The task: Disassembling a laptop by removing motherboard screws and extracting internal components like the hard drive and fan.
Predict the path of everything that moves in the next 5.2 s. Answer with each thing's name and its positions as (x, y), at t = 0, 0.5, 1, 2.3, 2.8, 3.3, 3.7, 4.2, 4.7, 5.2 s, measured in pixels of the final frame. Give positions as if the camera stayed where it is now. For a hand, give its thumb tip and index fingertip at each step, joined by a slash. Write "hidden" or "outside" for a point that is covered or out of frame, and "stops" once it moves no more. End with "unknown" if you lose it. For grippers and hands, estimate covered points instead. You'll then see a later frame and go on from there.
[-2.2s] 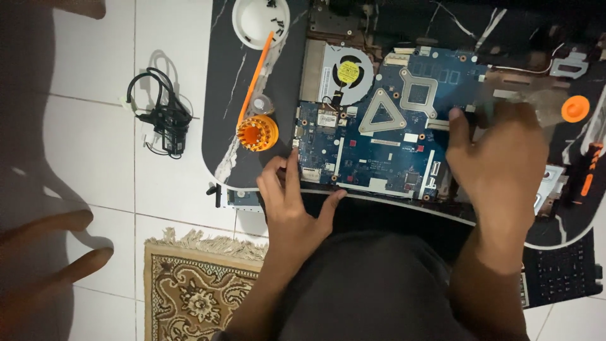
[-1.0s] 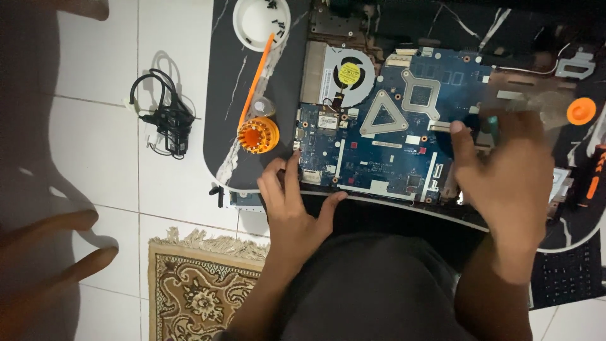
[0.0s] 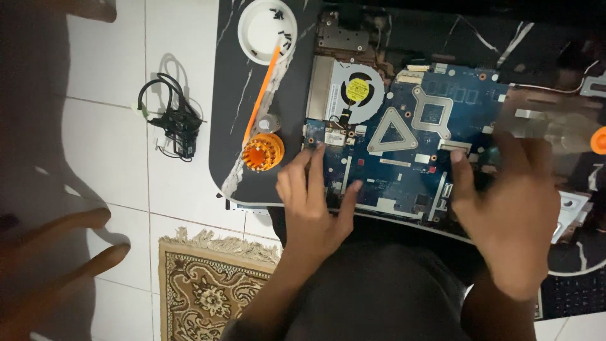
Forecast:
green-handled precision tool: (496, 154) (498, 154) (502, 152) (378, 136) (378, 139) (418, 129) (377, 145) (376, 154) (382, 152) (380, 159)
left hand: (359, 182)/(324, 147) (349, 152)/(323, 114) (350, 155)/(336, 122) (342, 172)/(329, 144) (342, 168)/(329, 143) (342, 167)/(333, 142) (346, 166)/(337, 140) (343, 159)/(342, 140) (344, 163)/(345, 143) (340, 172)/(351, 138)
right hand: (463, 161)/(498, 129) (467, 158)/(500, 131) (468, 155)/(502, 130) (374, 138)/(363, 135) (372, 141)/(366, 144) (405, 130)/(411, 126) (383, 155)/(368, 145) (380, 138)/(360, 163) (387, 138)/(367, 161) (381, 142)/(365, 166)

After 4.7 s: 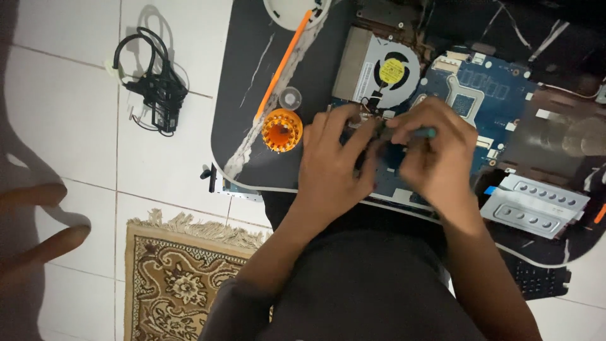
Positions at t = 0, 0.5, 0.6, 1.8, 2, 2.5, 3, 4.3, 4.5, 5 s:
green-handled precision tool: (414, 133) (413, 140) (417, 136) (533, 155) (539, 160) hidden hidden (527, 139) (522, 135) (535, 121)
blue laptop motherboard: (450, 116) (450, 116) (450, 116) (450, 116) (450, 116) (450, 116) (435, 130) (431, 129) (433, 130) (430, 135)
left hand: (373, 141)/(382, 119) (363, 151)/(385, 115) (365, 151)/(385, 116) (377, 145)/(384, 117) (377, 127)/(385, 114) (373, 98)/(380, 84) (366, 121)/(372, 100) (388, 148)/(363, 96) (388, 146)/(360, 98) (389, 148)/(357, 102)
right hand: (419, 119)/(398, 141) (415, 122)/(397, 145) (411, 121)/(400, 144) (509, 164)/(513, 155) (516, 166)/(521, 155) (497, 154)/(523, 154) (487, 142)/(518, 144) (475, 146)/(513, 153) (472, 143)/(508, 150) (490, 142)/(519, 137)

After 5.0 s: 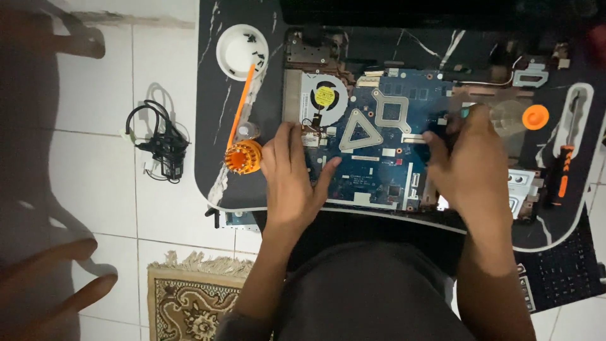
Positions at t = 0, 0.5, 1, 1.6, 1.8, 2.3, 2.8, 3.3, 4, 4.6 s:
left hand: (337, 159)/(302, 126) (338, 179)/(323, 159) (348, 207)/(318, 201) (308, 202)/(270, 186) (308, 203)/(272, 185) (311, 204)/(274, 180) (312, 187)/(275, 161) (281, 186)/(277, 160) (279, 181)/(277, 159) (278, 179)/(278, 159)
right hand: (433, 138)/(457, 129) (440, 134)/(458, 130) (445, 133)/(458, 130) (445, 132)/(454, 127) (451, 130)/(456, 127) (454, 130)/(457, 123) (452, 132)/(450, 121) (454, 130)/(451, 112) (455, 135)/(456, 103) (457, 130)/(456, 112)

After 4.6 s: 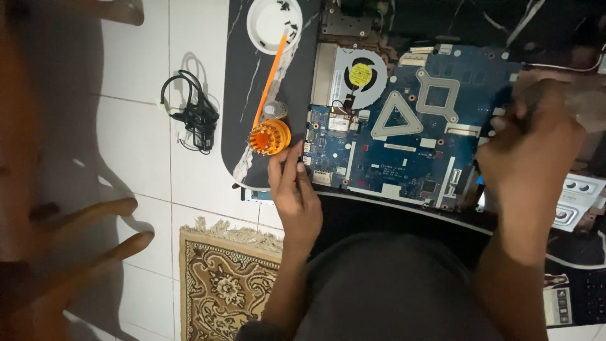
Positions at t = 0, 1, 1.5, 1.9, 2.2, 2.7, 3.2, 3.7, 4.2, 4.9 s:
green-handled precision tool: hidden hidden (512, 105) (522, 126) (530, 145) (546, 180) outside hidden hidden (405, 80)
orange screwdriver bit holder: (270, 137) (262, 131) (255, 124) stops
black and orange screwdriver: outside outside outside outside outside outside outside outside (578, 170) (390, 104)
blue laptop motherboard: (408, 130) (407, 129) (408, 130) (408, 131) (408, 130) (404, 129) (410, 134) (401, 140) stops
left hand: (302, 165)/(304, 143) (279, 143)/(247, 129) (275, 135)/(239, 121) (313, 145)/(306, 128) (309, 134)/(306, 124) (339, 130)/(305, 120) (361, 130)/(308, 122) (369, 140)/(304, 122) (371, 153)/(305, 116) (354, 156)/(321, 122)
right hand: (516, 125)/(519, 103) (493, 126)/(504, 122) (499, 126)/(506, 108) (506, 126)/(514, 97) (499, 125)/(512, 119) (506, 175)/(522, 186) outside outside (555, 174)/(577, 151) (366, 101)/(369, 99)

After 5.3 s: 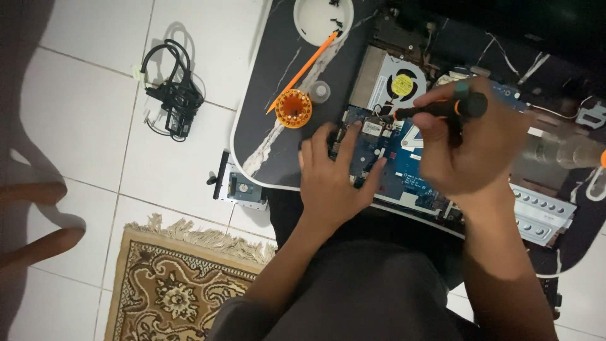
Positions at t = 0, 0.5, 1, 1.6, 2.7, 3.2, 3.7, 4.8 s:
green-handled precision tool: (461, 88) (430, 92) (438, 87) (453, 104) (454, 123) (468, 111) (491, 126) outside
black and orange screwdriver: (438, 109) (419, 114) (425, 115) (427, 114) (428, 116) (445, 120) (448, 122) (525, 152)
left hand: (382, 160)/(357, 121) (379, 158)/(356, 121) (378, 158)/(366, 121) (379, 126)/(402, 95) (392, 126)/(403, 101) (387, 133)/(403, 107) (370, 146)/(388, 113) (393, 142)/(422, 116)
right hand: (412, 105)/(422, 101) (388, 117)/(404, 106) (425, 116)/(404, 103) (445, 116)/(409, 104) (419, 128)/(414, 90) (387, 139)/(436, 65) (454, 126)/(451, 95) (509, 166)/(554, 146)

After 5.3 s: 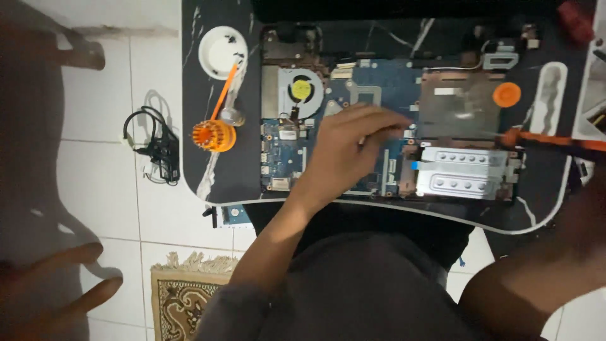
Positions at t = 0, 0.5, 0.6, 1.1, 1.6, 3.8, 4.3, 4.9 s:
green-handled precision tool: (515, 132) (572, 134) (581, 134) (511, 101) (516, 109) hidden (310, 144) (290, 113)
left hand: (392, 133)/(407, 123) (450, 107)/(460, 95) (433, 106)/(444, 101) (423, 116)/(441, 98) (425, 121)/(444, 75) (276, 160)/(264, 145) (273, 150)/(259, 131) (279, 151)/(258, 130)

